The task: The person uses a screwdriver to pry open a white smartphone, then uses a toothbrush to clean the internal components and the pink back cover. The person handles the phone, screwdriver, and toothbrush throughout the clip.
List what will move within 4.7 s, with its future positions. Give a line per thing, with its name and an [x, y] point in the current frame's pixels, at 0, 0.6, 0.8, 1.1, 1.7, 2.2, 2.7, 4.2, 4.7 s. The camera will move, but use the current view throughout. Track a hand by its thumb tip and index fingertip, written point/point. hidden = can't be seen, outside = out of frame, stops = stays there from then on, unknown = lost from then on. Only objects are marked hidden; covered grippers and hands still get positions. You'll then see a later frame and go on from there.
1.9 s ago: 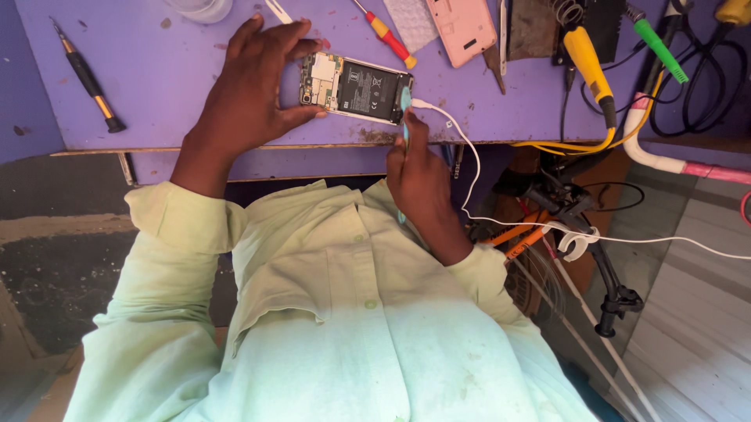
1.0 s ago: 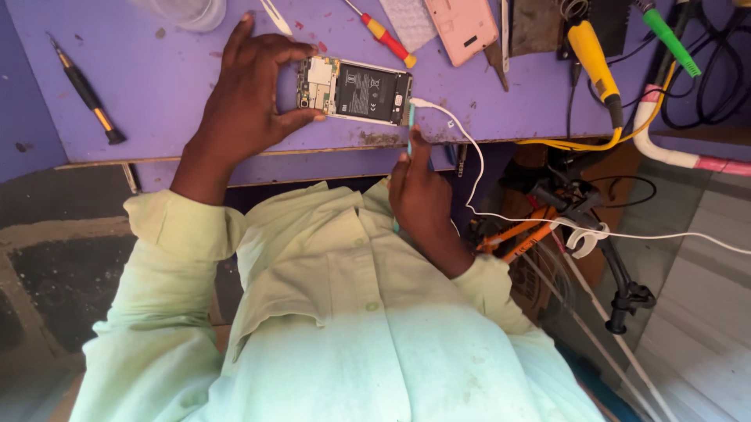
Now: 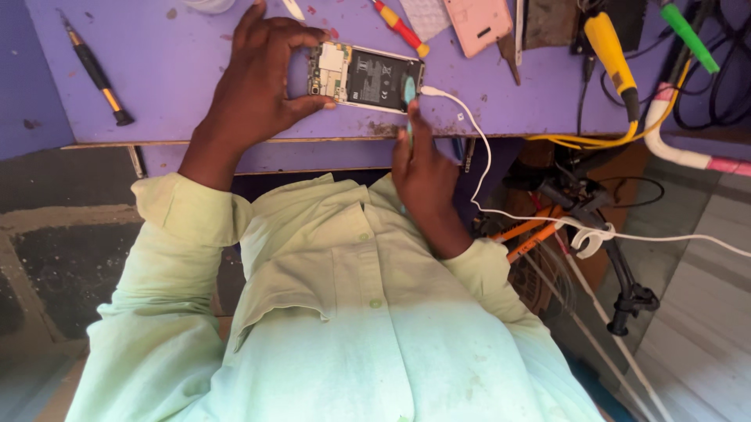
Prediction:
light blue toothbrush: [410, 129] [373, 122] [356, 110] [374, 101] [377, 138] [494, 55] [458, 70] [317, 117] [337, 95]
pink phone back cover: [478, 21] [478, 21] [478, 21] [478, 21] [478, 21] [478, 21] [478, 21] [160, 104] [184, 72]
left hand: [329, 111]/[314, 47] [327, 114]/[314, 49] [329, 115]/[315, 50] [330, 116]/[315, 47] [329, 113]/[316, 44] [327, 104]/[309, 23] [314, 74]/[290, 13] [144, 85]/[147, 64] [153, 79]/[154, 65]
right hand: [386, 147]/[396, 111] [370, 131]/[383, 89] [363, 122]/[370, 78] [361, 119]/[366, 74] [370, 151]/[381, 111] [459, 64]/[480, 49] [440, 72]/[446, 66] [277, 126]/[280, 125] [298, 82]/[301, 87]

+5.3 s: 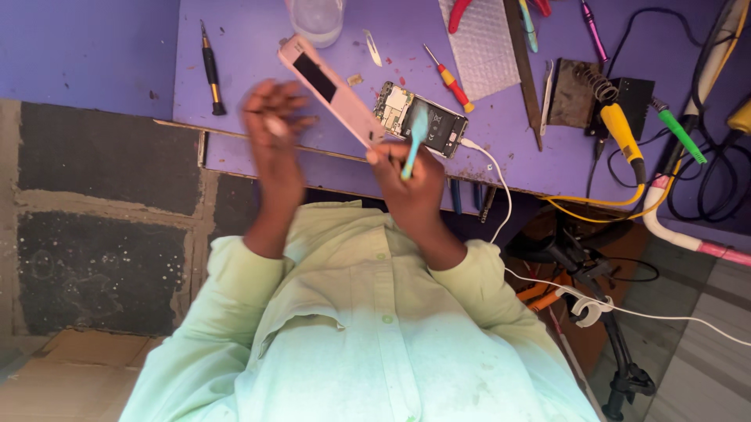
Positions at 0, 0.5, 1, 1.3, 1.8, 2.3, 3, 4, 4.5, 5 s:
light blue toothbrush: [412, 152] [415, 213] [457, 187] [449, 142] [442, 76] outside [468, 262] [449, 263] [459, 260] [451, 248]
pink phone back cover: [332, 94] [385, 126] [378, 121] [337, 128] [306, 146] [259, 154] [429, 84] [406, 86] [341, 66] [365, 31]
clear spray bottle: [317, 18] [317, 18] [317, 18] [317, 18] [317, 18] outside [440, 216] [429, 214] [421, 213] [418, 206]
left hand: [275, 119]/[276, 80] [317, 116]/[406, 104] [307, 111]/[399, 96] [273, 117]/[364, 91] [260, 127]/[346, 104] [216, 138]/[298, 103] [351, 63]/[453, 69] [335, 88]/[436, 68] [292, 58]/[360, 44] [374, 59]/[337, 12]
right hand: [371, 156]/[376, 153] [381, 206]/[395, 190] [474, 185]/[457, 156] [455, 142]/[446, 124] [386, 61]/[410, 28] outside [444, 216]/[471, 206] [418, 228]/[445, 212] [422, 224]/[457, 212] [416, 214]/[448, 200]

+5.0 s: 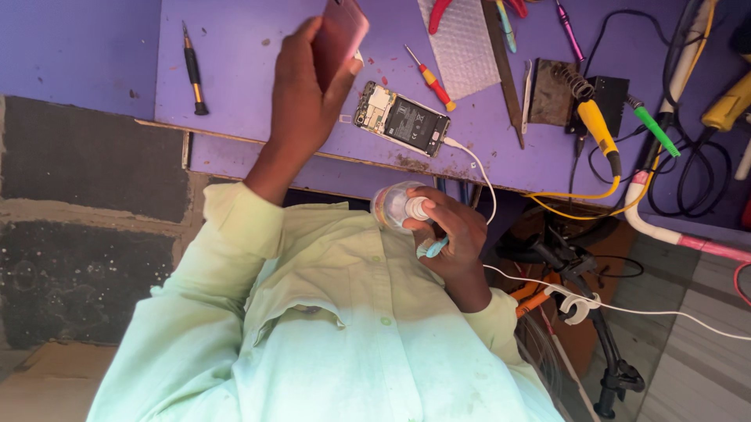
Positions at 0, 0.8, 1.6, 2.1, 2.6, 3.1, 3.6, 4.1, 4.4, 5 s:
light blue toothbrush: [434, 247] [445, 201] [438, 140] [447, 189] [421, 180] [411, 186] [392, 199] [390, 215] [422, 177] [390, 199]
pink phone back cover: [338, 38] [205, 77] [338, 137] [415, 122] [398, 138] [384, 136] [390, 134] [386, 131] [388, 131] [400, 137]
clear spray bottle: [399, 207] [392, 151] [275, 34] stops
left hand: [352, 66]/[313, 21] [150, 92]/[215, 48] [289, 126]/[357, 108] [370, 129]/[439, 105] [354, 139]/[421, 119] [342, 141]/[404, 111] [347, 138]/[412, 118] [340, 138]/[407, 116] [343, 135]/[410, 112] [357, 128]/[418, 115]
right hand: [399, 216]/[428, 201] [410, 163]/[447, 139] [445, 141]/[435, 118] [442, 198]/[451, 190] [418, 196]/[411, 198] [407, 199]/[410, 212] [396, 203]/[404, 199] [386, 222]/[388, 195] [414, 200]/[413, 182] [406, 207]/[399, 195]

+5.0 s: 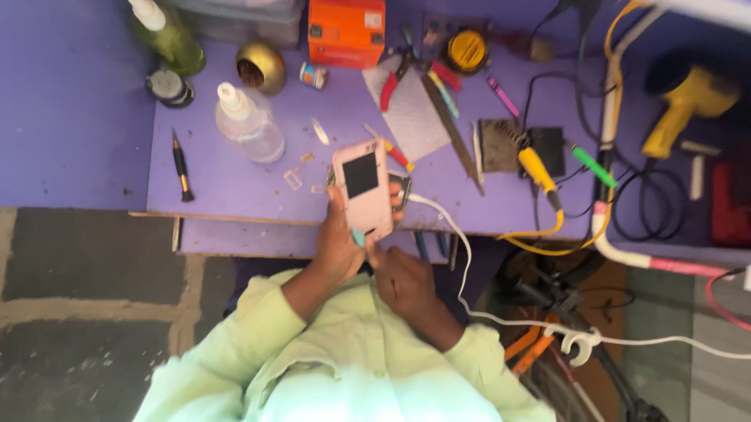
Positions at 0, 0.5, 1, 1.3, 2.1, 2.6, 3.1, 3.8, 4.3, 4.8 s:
light blue toothbrush: [366, 246] [375, 233] [384, 236] [427, 247] [448, 237] [447, 244] [455, 240] [481, 243] [428, 186] hidden
pink phone back cover: [364, 191] [367, 165] [372, 169] [370, 181] [419, 202] [419, 203] [426, 203] [406, 191] [361, 206] [307, 223]
left hand: [325, 187]/[379, 172] [324, 175]/[388, 153] [330, 178]/[388, 154] [324, 202]/[393, 168] [365, 210]/[426, 184] [374, 202]/[432, 192] [382, 198]/[433, 185] [366, 201]/[422, 180] [314, 221]/[386, 186] [253, 241]/[339, 200]
right hand: [382, 252]/[373, 242] [387, 247]/[380, 225] [401, 244]/[392, 233] [426, 255]/[430, 241] [420, 254]/[410, 245] [414, 261]/[410, 253] [417, 254]/[409, 250] [480, 247]/[491, 236] [430, 188]/[425, 173] unknown

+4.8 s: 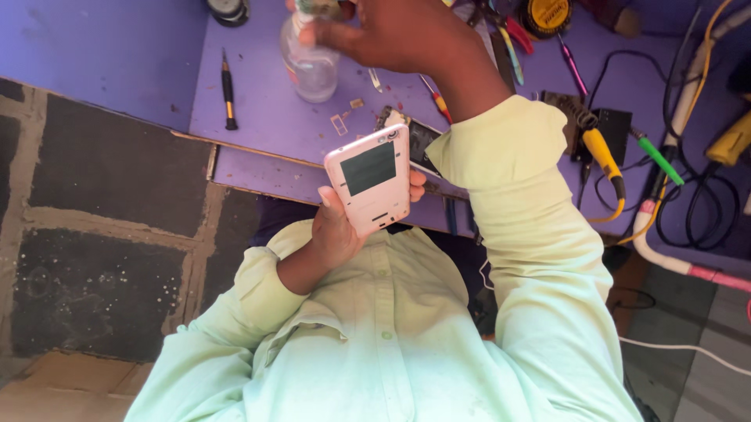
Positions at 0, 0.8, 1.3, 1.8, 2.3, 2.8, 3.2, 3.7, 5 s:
light blue toothbrush: hidden hidden [336, 3] [462, 130] [466, 243] [458, 216] [441, 210] [446, 206] [435, 208]
pink phone back cover: [371, 179] [370, 176] [374, 177] [367, 173] [414, 179] [424, 143] [422, 147] [438, 161] [428, 170]
left hand: [317, 190]/[402, 160] [315, 185]/[398, 155] [318, 185]/[401, 158] [316, 171]/[391, 149] [373, 163]/[432, 151] [382, 153]/[445, 118] [382, 159]/[435, 123] [406, 178]/[445, 131] [401, 181]/[428, 136]

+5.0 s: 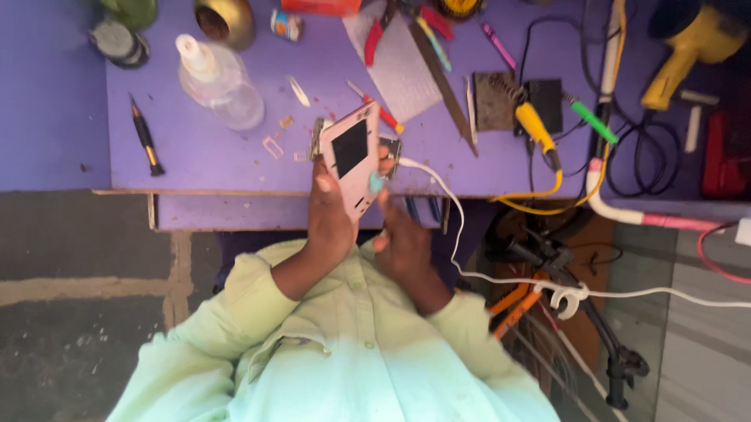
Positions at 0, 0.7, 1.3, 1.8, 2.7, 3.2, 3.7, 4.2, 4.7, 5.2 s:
light blue toothbrush: [379, 195] [434, 205] [401, 139] [427, 179] [435, 161] [430, 206] [433, 209] [433, 196] [439, 195] [445, 198]
pink phone back cover: [353, 159] [348, 143] [376, 162] [373, 160] [365, 198] [381, 231] [391, 232] [381, 224] [389, 223] [399, 223]
left hand: [319, 178]/[352, 123] [303, 154]/[364, 117] [341, 181]/[375, 126] [328, 158]/[392, 143] [336, 183]/[388, 186] [364, 217]/[398, 213] [372, 216]/[403, 228] [367, 205]/[399, 217] [372, 204]/[406, 215] [383, 205]/[412, 220]
right hand: [369, 230]/[382, 178] [428, 226]/[441, 199] [407, 176]/[405, 149] [427, 196]/[431, 173] [437, 170]/[415, 160] [441, 214]/[424, 204] [442, 216]/[428, 206] [446, 207]/[428, 192] [446, 202]/[432, 191] [451, 202]/[439, 193]

